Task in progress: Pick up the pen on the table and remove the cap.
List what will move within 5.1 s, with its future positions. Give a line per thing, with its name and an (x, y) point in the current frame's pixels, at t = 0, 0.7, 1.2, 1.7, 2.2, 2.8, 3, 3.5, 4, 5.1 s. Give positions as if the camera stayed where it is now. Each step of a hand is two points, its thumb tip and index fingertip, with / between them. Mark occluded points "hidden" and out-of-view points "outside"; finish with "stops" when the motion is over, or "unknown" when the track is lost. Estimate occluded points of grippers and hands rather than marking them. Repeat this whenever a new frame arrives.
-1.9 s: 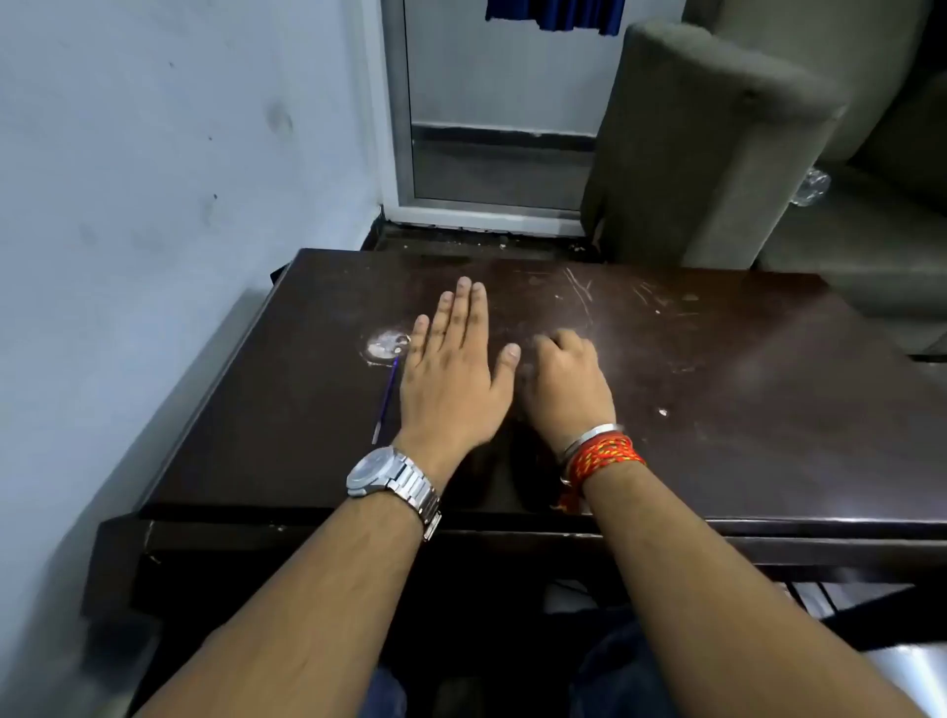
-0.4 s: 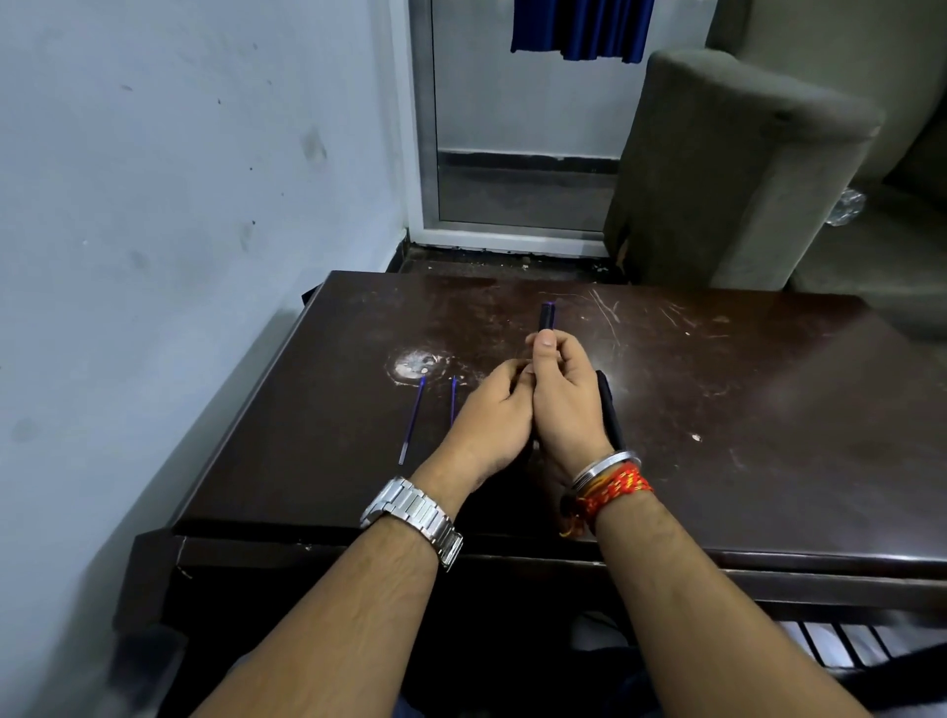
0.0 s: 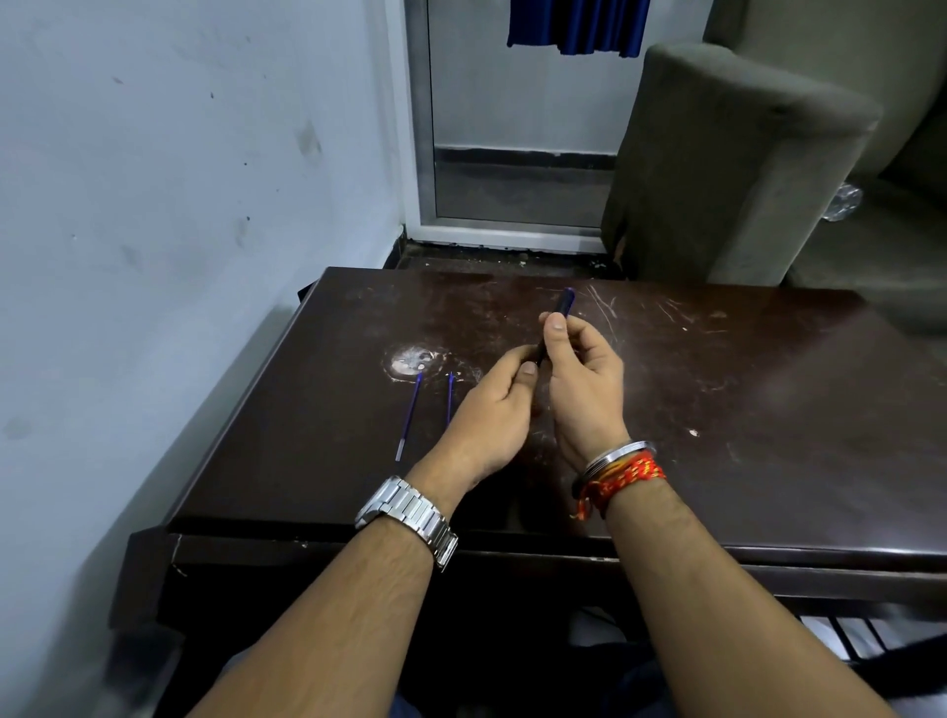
black pen barrel: (536, 360) (499, 399) (513, 390) (519, 386) (515, 391) (521, 393) (526, 400) (521, 386) (516, 386) (498, 393)
black pen cap with blue clip: (564, 306) (539, 396) hidden hidden hidden hidden hidden hidden hidden (520, 412)
black pen grip with blue tip: hidden (506, 353) (518, 361) (525, 345) (521, 347) (530, 349) (533, 351) (531, 345) (535, 346) (595, 318)
left hand: (529, 359)/(545, 344) (509, 377)/(507, 384) (524, 391)/(519, 386) (522, 387)/(515, 417) (519, 390)/(517, 409) (523, 393)/(520, 407) (515, 396)/(518, 417) (517, 388)/(528, 397) (522, 386)/(536, 407) (506, 394)/(515, 408)
right hand: (552, 314)/(540, 318) (529, 404)/(550, 413) (526, 342)/(518, 380) (524, 350)/(508, 365) (513, 349)/(518, 348) (526, 356)/(526, 340) (509, 350)/(533, 344) (528, 349)/(548, 333) (532, 351)/(558, 327) (592, 311)/(619, 314)

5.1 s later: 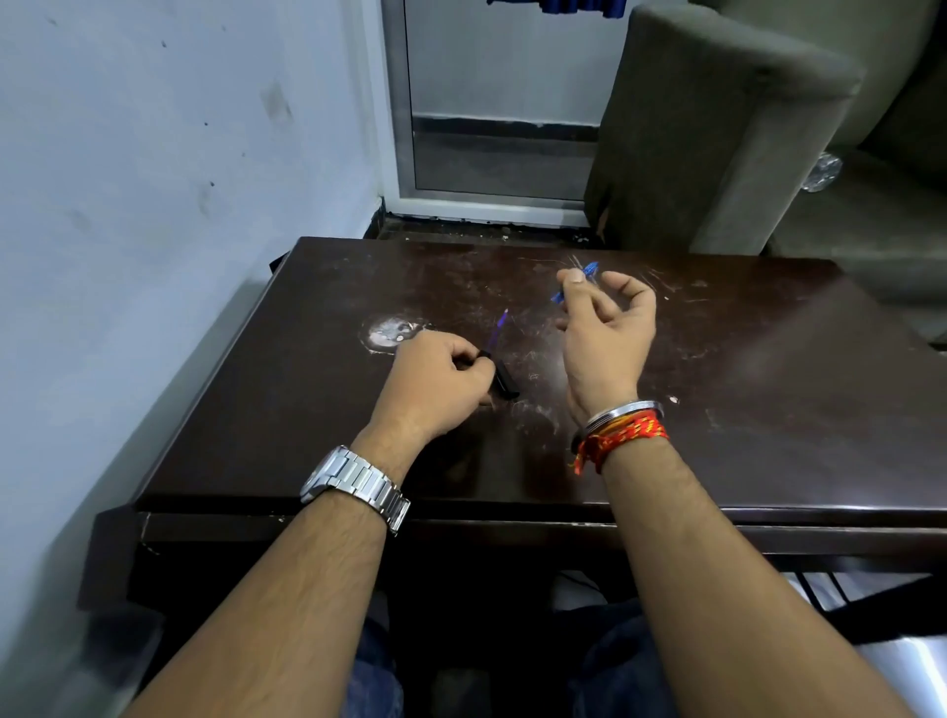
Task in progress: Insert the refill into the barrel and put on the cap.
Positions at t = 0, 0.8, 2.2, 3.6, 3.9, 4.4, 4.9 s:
black pen barrel: (478, 361) (468, 361) (472, 368) (461, 365) (434, 357) (445, 357) (457, 357)
black pen grip with blue tip: (577, 281) (518, 371) hidden (521, 379) stops
blue ink refill: (497, 332) (480, 333) (498, 326) (554, 365) hidden hidden hidden
blue ink refill: hidden hidden hidden hidden hidden (431, 369) (506, 320)
left hand: (487, 361)/(495, 376) (475, 357)/(480, 376) (495, 375)/(491, 394) (478, 365)/(485, 384) (440, 365)/(434, 383) (432, 392)/(421, 395) (483, 354)/(488, 383)
right hand: (574, 275)/(601, 278) (534, 332)/(518, 348) (484, 351)/(492, 352) (563, 378)/(577, 374) (529, 357)/(532, 374) (492, 361)/(499, 378) (498, 323)/(494, 338)

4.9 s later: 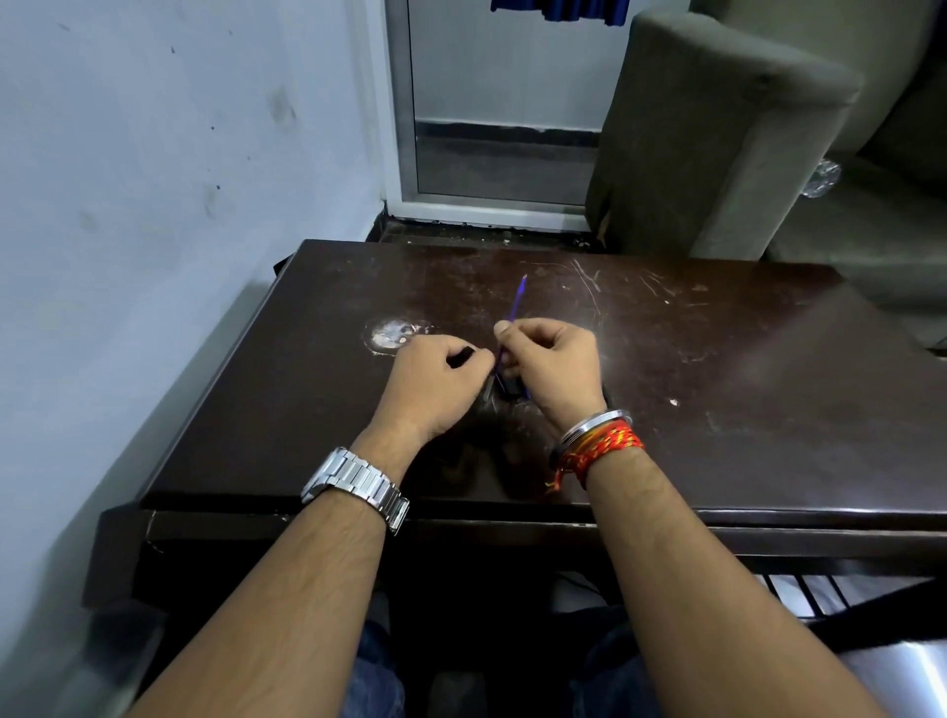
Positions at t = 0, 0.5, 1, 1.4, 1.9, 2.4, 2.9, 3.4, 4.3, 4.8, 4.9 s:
black pen barrel: (460, 358) (474, 368) (463, 353) (469, 354) (481, 361) (483, 365) (481, 361) (486, 359) stops
black pen grip with blue tip: (523, 381) (523, 381) (523, 381) (521, 371) (544, 284) (518, 292) (498, 313) stops
blue ink refill: (509, 323) (535, 298) (486, 320) (484, 320) (496, 330) (497, 337) hidden hidden hidden hidden hidden
left hand: (486, 355)/(490, 384) (492, 376)/(508, 367) (483, 354)/(501, 352) (484, 357)/(490, 348) (491, 372)/(504, 366) (500, 374)/(508, 370) (490, 368)/(494, 359) (500, 369)/(505, 354) (511, 372)/(497, 354) (511, 363)/(500, 344) (505, 358)/(508, 346)
right hand: (501, 325)/(496, 340) (537, 290)/(528, 295) (531, 301)/(514, 331) (530, 378)/(534, 385) (531, 310)/(527, 293) (510, 312)/(510, 301) (474, 330)/(500, 335) (489, 329)/(500, 313) stops

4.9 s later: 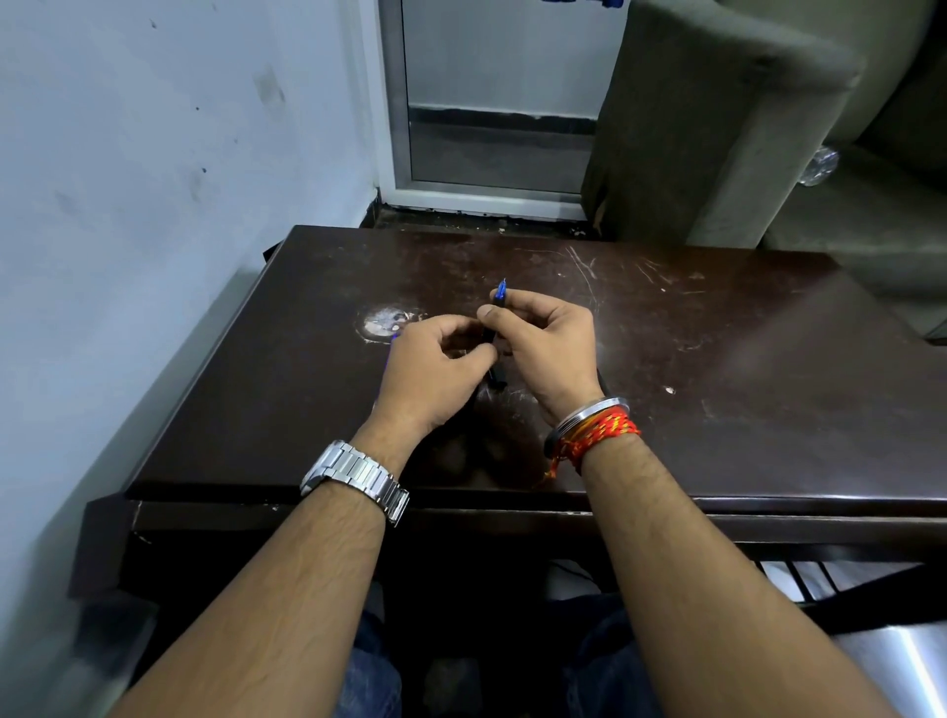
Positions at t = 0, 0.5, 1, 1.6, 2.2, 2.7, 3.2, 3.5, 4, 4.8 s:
black pen barrel: (485, 348) (485, 351) (485, 351) (486, 351) (461, 345) (470, 354) (483, 371) (485, 369) (480, 359) (487, 356)
black pen cap with blue clip: (496, 379) (496, 379) (496, 379) (496, 379) (496, 379) (500, 337) (518, 283) (512, 286) (492, 305) (498, 308)
black pen grip with blue tip: (499, 298) (495, 299) (497, 299) (496, 299) (461, 295) (474, 309) (492, 328) (495, 326) hidden hidden
left hand: (499, 345)/(502, 333) (494, 354)/(491, 333) (503, 345)/(495, 334) (494, 354)/(497, 354) (476, 346)/(471, 346) (482, 368)/(471, 356) (493, 382)/(485, 370) (494, 381)/(489, 370) (490, 368)/(487, 356) (485, 401)/(469, 330)
right hand: (484, 311)/(488, 300) (481, 313)/(482, 302) (482, 313)/(483, 301) (481, 314)/(480, 304) (510, 303)/(501, 322) (498, 344)/(498, 341) (514, 291)/(530, 264) (509, 295)/(525, 265) (476, 333)/(493, 268) (472, 355)/(494, 271)

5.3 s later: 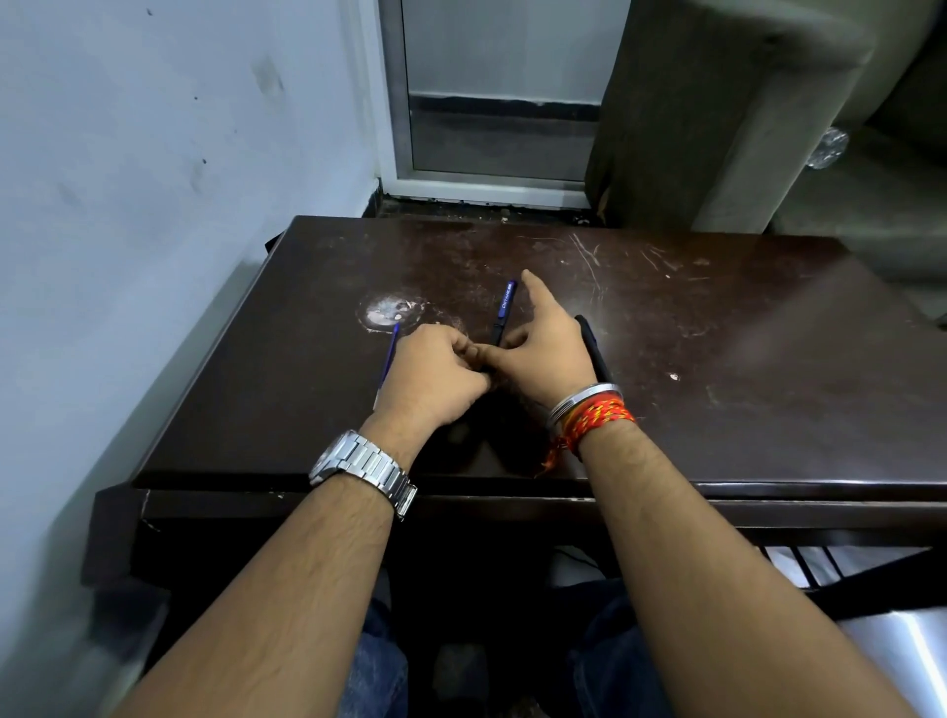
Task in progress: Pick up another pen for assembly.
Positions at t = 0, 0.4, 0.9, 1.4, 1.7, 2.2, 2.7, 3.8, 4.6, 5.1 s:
black pen barrel: (494, 342) (440, 370) (439, 370) (436, 384) (436, 384) (436, 384) hidden hidden hidden hidden
black pen cap with blue clip: (506, 301) (443, 335) (442, 338) (443, 336) (443, 336) (443, 336) hidden hidden hidden hidden
black pen barrel: (596, 357) (596, 357) (596, 357) (596, 357) (586, 339) (568, 310) (461, 310) (531, 323) (530, 336) (526, 337)
black pen cap with blue clip: (584, 329) (584, 329) (584, 329) (584, 329) (582, 329) (564, 282) (439, 271) (480, 332) (485, 342) (484, 343)
left hand: (483, 380)/(480, 372) (443, 390)/(435, 384) (450, 391)/(429, 385) (425, 365)/(414, 368) (432, 358)/(417, 362) (447, 340)/(442, 357) (442, 269)/(475, 289) (522, 330)/(515, 328) (514, 339)/(525, 332) (516, 337)/(525, 337)
right hand: (471, 347)/(526, 266) (490, 330)/(515, 302) (520, 328)/(521, 319) (593, 320)/(581, 316) (592, 350)/(597, 344) (571, 311)/(564, 303) (462, 286)/(436, 300) (508, 276)/(514, 280) (518, 279)/(502, 293) (525, 275)/(513, 281)

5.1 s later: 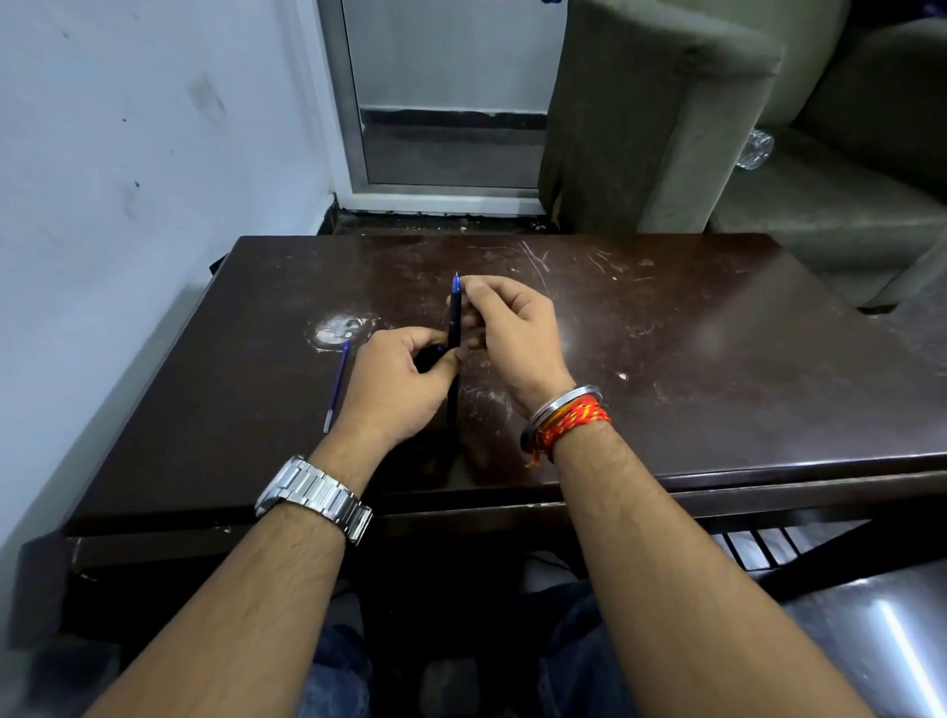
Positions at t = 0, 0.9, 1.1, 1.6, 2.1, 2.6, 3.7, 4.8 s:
black pen barrel: (453, 352) (453, 357) (451, 355) (450, 355) (445, 356) (447, 357) (431, 349) (394, 336)
black pen cap with blue clip: (428, 357) (432, 357) (427, 357) (427, 357) (421, 359) (424, 361) (405, 354) hidden
black pen grip with blue tip: (456, 293) (458, 294) (455, 293) (456, 295) (448, 296) (452, 298) hidden (475, 352)
left hand: (463, 348)/(472, 348) (460, 354)/(467, 358) (461, 351)/(470, 348) (457, 353)/(462, 360) (454, 355)/(457, 360) (456, 356)/(461, 359) (446, 350)/(447, 354) (397, 325)/(418, 331)
right hand: (467, 287)/(455, 293) (445, 309)/(465, 279) (462, 298)/(471, 268) (448, 306)/(470, 275) (438, 295)/(473, 275) (438, 301)/(472, 279) (459, 352)/(462, 359) (462, 360)/(476, 354)

